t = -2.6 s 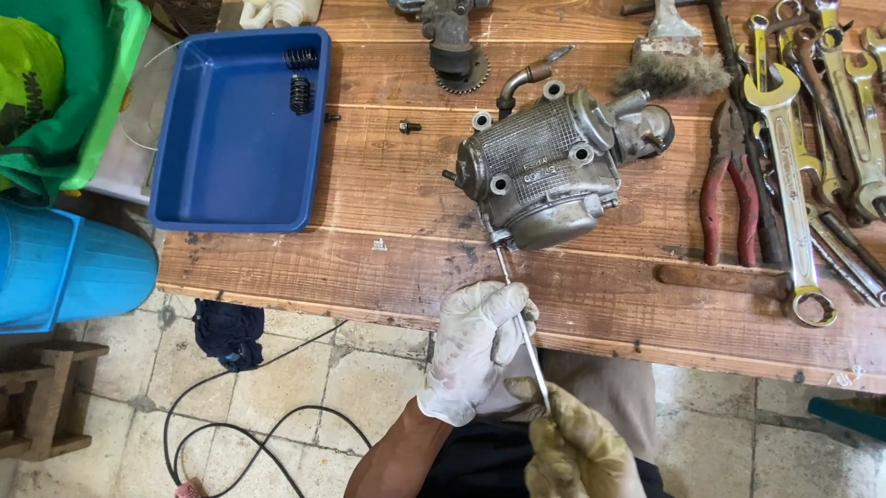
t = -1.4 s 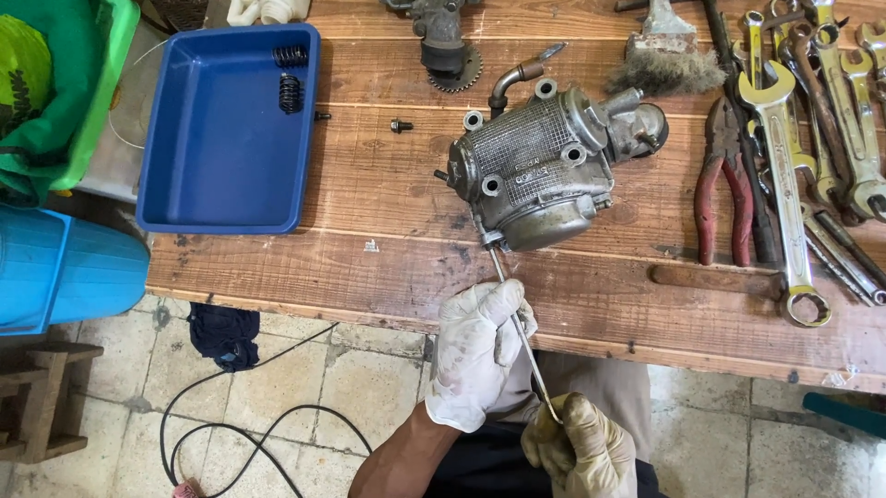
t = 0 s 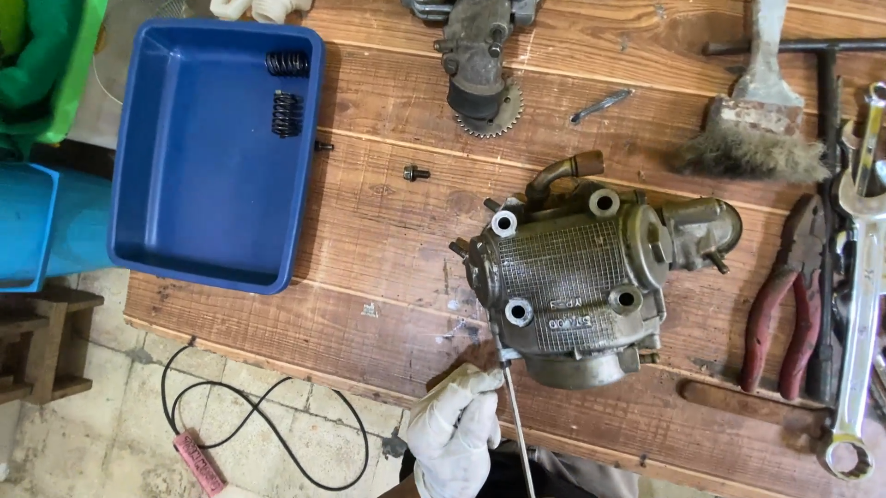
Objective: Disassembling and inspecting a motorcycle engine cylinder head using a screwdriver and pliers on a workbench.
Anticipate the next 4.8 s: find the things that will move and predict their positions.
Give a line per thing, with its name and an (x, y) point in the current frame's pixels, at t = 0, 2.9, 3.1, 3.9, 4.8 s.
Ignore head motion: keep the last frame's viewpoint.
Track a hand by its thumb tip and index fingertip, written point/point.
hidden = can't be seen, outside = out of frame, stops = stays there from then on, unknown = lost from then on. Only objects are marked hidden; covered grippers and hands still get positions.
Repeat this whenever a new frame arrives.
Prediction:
long L-shaped steel hex key: (521, 436) (530, 472) (523, 464) outside (682, 450)
left hand: (488, 391)/(495, 382) (526, 406)/(546, 438) (517, 403)/(547, 431) (515, 478)/(534, 450) outside/(550, 401)

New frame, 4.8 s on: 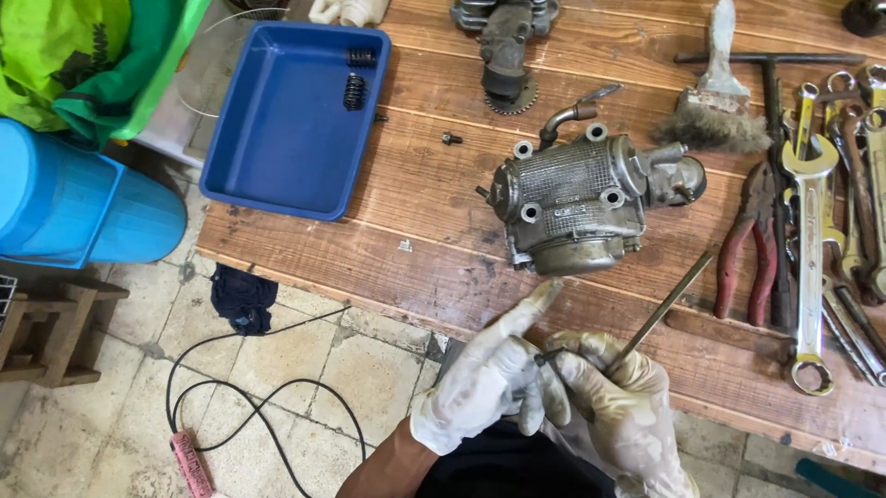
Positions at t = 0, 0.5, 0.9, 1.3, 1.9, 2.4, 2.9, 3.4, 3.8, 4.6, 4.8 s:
long L-shaped steel hex key: (658, 315) (660, 318) (719, 290) (664, 291) (680, 279) (686, 256) (724, 320) (652, 387) (652, 393) (628, 367) (633, 365)
short dark bolt: (543, 358) (562, 343) (616, 317) (632, 300) (653, 278) (671, 260) stops
small dark socket-head bolt: (381, 118) (381, 118) (381, 118) hidden hidden hidden hidden (620, 319) (615, 322) (627, 302) (629, 300)
left hand: (523, 351)/(554, 290) (547, 350)/(549, 348) (461, 247)/(465, 232) (378, 125)/(391, 116) (382, 119)/(389, 125) (402, 99)/(421, 96) (437, 236)/(446, 211) (602, 318)/(609, 311) (607, 318)/(611, 308) (624, 310)/(633, 300) (621, 309)/(636, 306)
right hand: (558, 363)/(548, 349) (564, 358)/(562, 339) (630, 325)/(640, 314) (635, 310)/(636, 309) (660, 295)/(669, 293) (688, 278)/(698, 265) (732, 369)/(719, 349) (691, 453)/(696, 423) (692, 457)/(698, 429) (651, 443)/(660, 416) (656, 438)/(668, 414)

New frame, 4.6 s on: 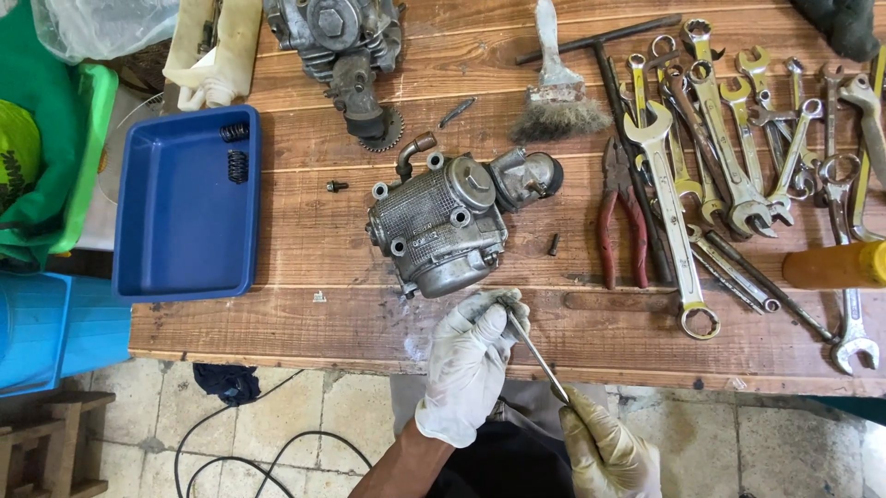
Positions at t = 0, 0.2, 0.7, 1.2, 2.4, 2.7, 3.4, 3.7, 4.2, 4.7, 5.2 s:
long L-shaped steel hex key: (537, 356) (540, 353) (542, 347) (529, 317) (531, 318) (535, 328) (533, 328) (534, 327) (534, 327) (539, 350) (578, 240)
small dark socket-head bolt: (503, 303) (507, 300) (510, 294) (501, 262) (504, 256) stops
left hand: (503, 310)/(513, 297) (504, 308)/(519, 301) (510, 302)/(523, 297) (510, 288)/(519, 275) (525, 292)/(523, 285) (519, 293)/(538, 290) (521, 291)/(534, 291) (519, 292)/(533, 289) (520, 292)/(532, 291) (495, 323)/(518, 337) (348, 272)/(324, 225)
right hand: (569, 422)/(572, 393) (571, 415)/(576, 390) (567, 411)/(561, 380) (551, 383)/(549, 358) (542, 412)/(560, 372) (583, 400)/(568, 375) (571, 402)/(580, 377) (567, 405)/(576, 381) (570, 402)/(573, 389) (578, 416)/(588, 406) (586, 290)/(598, 301)

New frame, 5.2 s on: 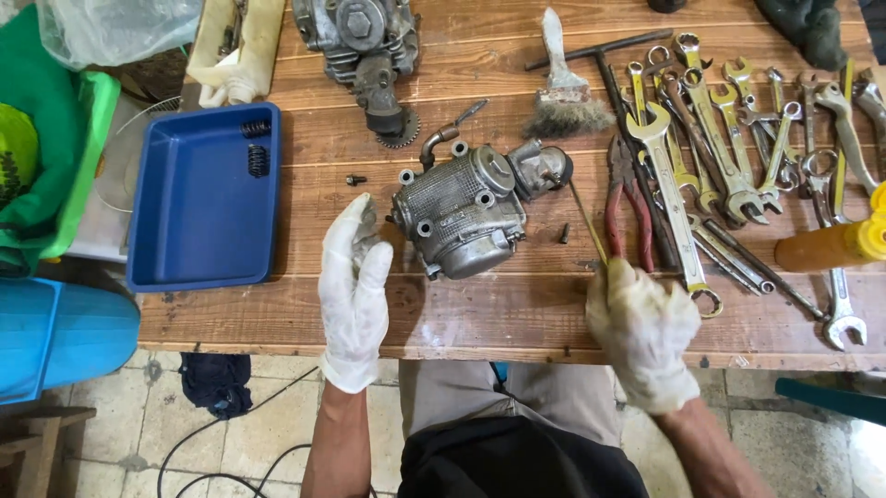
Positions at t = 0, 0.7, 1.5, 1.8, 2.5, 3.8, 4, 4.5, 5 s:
grey cylinder head with domed cover and bent pipe: (461, 210) (463, 209) (465, 198) (457, 200) (452, 202) (449, 198) stops
long L-shaped steel hex key: (590, 228) (591, 209) stops
left hand: (384, 248)/(361, 204) (432, 201)/(412, 152) (443, 163)/(449, 168) (434, 163)/(450, 179) (423, 157)/(432, 179) (386, 190)/(416, 155) (396, 192)/(416, 158) (435, 268)/(396, 159) (458, 252)/(388, 181)
right hand: (599, 274)/(610, 284) (460, 276)/(518, 180) (483, 181)/(502, 150) (493, 180)/(494, 163) (505, 204)/(501, 170) (461, 240)/(509, 173) (461, 228)/(514, 173) (486, 238)/(518, 179) (490, 237)/(514, 183)

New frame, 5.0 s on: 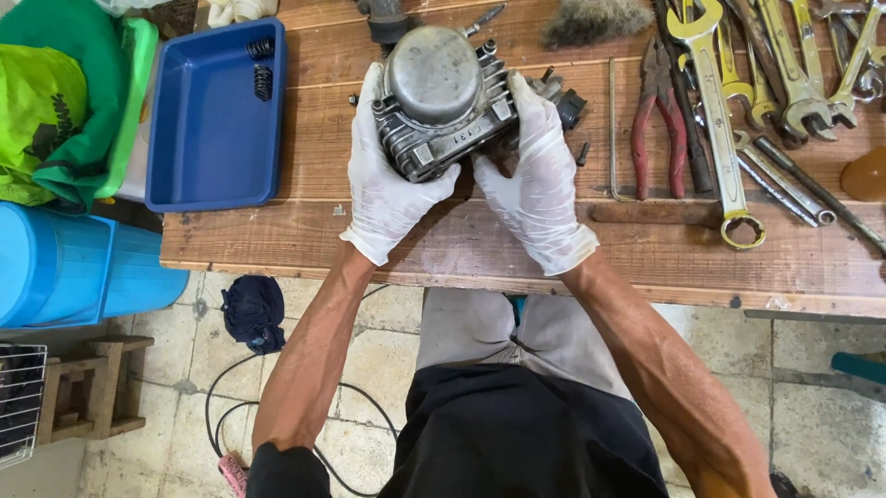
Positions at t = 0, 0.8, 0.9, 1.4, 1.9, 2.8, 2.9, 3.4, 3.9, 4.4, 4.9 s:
grey cylinder head with domed cover and bent pipe: (443, 105) (408, 58) (405, 56) (411, 39) (419, 36) (432, 45) (431, 45) (433, 41) (430, 42) (407, 44) (424, 49)
left hand: (453, 167)/(371, 76) (422, 99)/(378, 35) (419, 95)/(376, 36) (419, 75)/(376, 12) (427, 73)/(375, 7) (431, 88)/outside (429, 89)/outside (428, 86)/outside (430, 90)/outside (417, 89)/(373, 23) (429, 102)/(365, 15)
right hand: (489, 150)/(514, 79) (474, 69)/outside (470, 62)/outside (475, 41)/outside (447, 47)/outside (504, 61)/outside (506, 63)/outside (508, 60)/outside (499, 46)/outside (455, 83)/(433, 48) (466, 108)/(448, 59)

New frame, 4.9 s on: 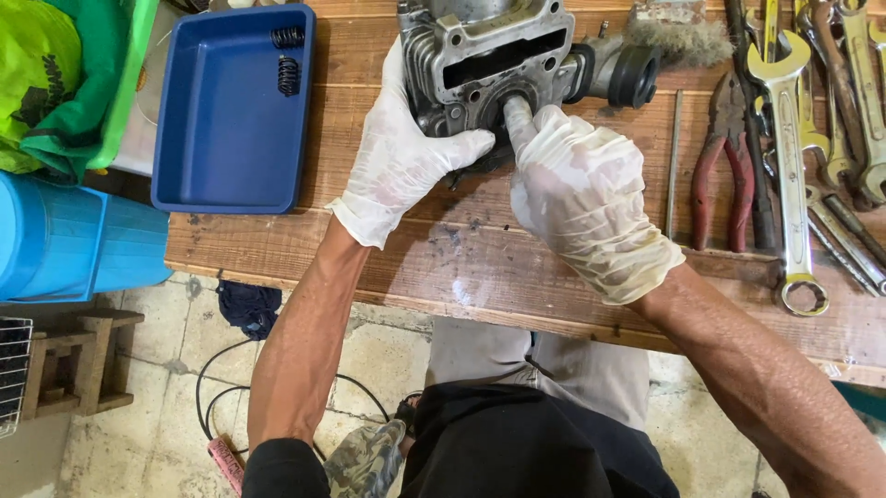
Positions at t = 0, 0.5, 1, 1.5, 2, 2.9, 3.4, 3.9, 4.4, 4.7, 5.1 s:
grey cylinder head with domed cover and bent pipe: (489, 76) (499, 77) (492, 76) (534, 113) (530, 135) (520, 150) (542, 160) (537, 165) (537, 165) (540, 169) (516, 138)
left hand: (489, 137)/(424, 30) (497, 143)/(427, 27) (493, 142)/(431, 31) (541, 203)/(445, 84) (530, 218)/(437, 113) (518, 235)/(451, 118) (508, 212)/(505, 159) (494, 234)/(447, 154) (494, 227)/(469, 138) (539, 236)/(481, 125) (500, 182)/(449, 92)
right hand: (529, 147)/(517, 93) (525, 173)/(535, 103) (477, 193)/(523, 110) (585, 152)/(599, 99) (581, 153)/(591, 103) (549, 176)/(586, 82) (599, 145)/(601, 112) (599, 150)/(608, 101) (585, 198)/(622, 106) (616, 165)/(606, 111) (595, 97)/(585, 42)

